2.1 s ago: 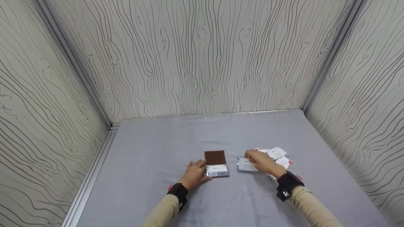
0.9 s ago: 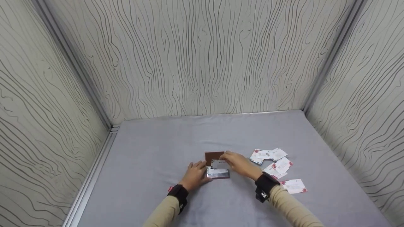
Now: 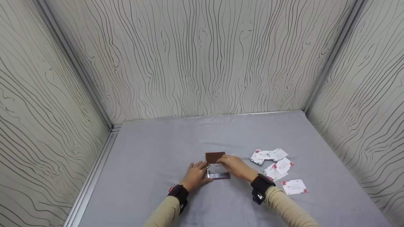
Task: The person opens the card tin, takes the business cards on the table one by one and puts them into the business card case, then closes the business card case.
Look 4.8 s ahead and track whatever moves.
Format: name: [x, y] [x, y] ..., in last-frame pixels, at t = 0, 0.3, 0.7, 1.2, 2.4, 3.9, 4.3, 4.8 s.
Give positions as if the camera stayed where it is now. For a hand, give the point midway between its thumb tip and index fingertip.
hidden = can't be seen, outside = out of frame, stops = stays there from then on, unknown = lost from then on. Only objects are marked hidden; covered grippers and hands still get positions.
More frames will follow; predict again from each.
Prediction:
right hand: [224, 169] [223, 171] [222, 175] [222, 176] [228, 174] [272, 168] [280, 168] [283, 171]

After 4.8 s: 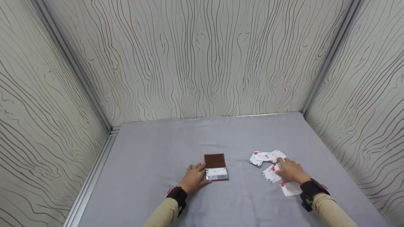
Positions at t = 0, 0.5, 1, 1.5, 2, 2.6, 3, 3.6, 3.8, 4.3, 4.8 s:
white business card with red flowers: [278, 167] [279, 169] [278, 172] [274, 171] [263, 166] [247, 165] [236, 164] [221, 166] [217, 167] [216, 168] [215, 170]
right hand: [281, 172] [283, 172] [283, 169] [280, 168] [270, 163] [256, 163] [245, 162] [231, 166] [228, 167] [225, 169] [225, 172]

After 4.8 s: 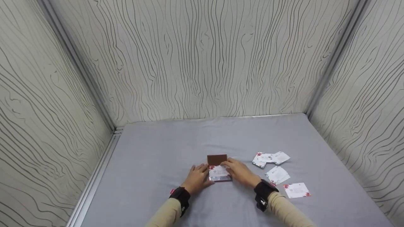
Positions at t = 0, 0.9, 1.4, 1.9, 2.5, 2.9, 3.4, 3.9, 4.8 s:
white business card with red flowers: [297, 190] [297, 190] [297, 190] [297, 190] [297, 190] [297, 190] [297, 192] [297, 193] [285, 179]
right hand: [228, 173] [229, 176] [231, 174] [243, 174] [265, 180] [281, 186] [293, 193] [294, 194] [282, 177]

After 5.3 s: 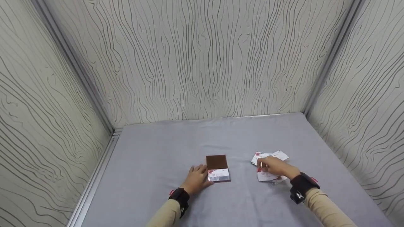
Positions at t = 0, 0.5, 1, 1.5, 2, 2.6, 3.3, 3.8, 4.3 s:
white business card with red flowers: [268, 175] [251, 170] [230, 162] [220, 167] [217, 171] [217, 172] [216, 173] stops
right hand: [266, 174] [250, 169] [235, 167] [225, 167] [221, 171] [221, 172] [220, 178] [221, 182] [224, 182]

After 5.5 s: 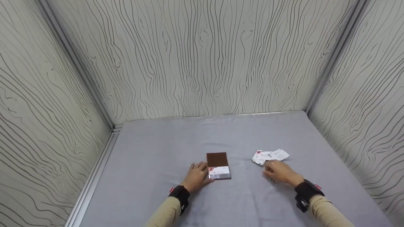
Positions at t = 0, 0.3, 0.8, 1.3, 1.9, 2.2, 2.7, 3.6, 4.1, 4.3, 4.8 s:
white business card with dark floral corners: [272, 172] [271, 172] [273, 173] [274, 174] [276, 173] [276, 172] [277, 171] [243, 165] [228, 164] [224, 165] [219, 167]
right hand: [270, 178] [276, 178] [278, 179] [280, 180] [281, 178] [282, 173] [285, 168] [254, 163] [239, 165] [235, 165] [231, 168]

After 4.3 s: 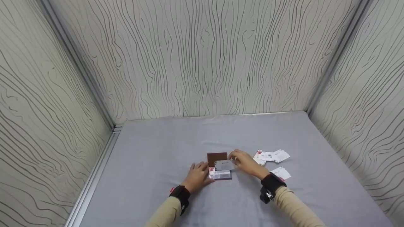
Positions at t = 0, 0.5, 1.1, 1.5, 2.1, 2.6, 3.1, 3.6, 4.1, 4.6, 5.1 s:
white business card with dark floral corners: [225, 165] [220, 167] [219, 169] stops
right hand: [236, 166] [231, 169] [230, 170] [228, 174] [228, 177] [229, 175] [244, 177] [267, 181] [277, 179] stops

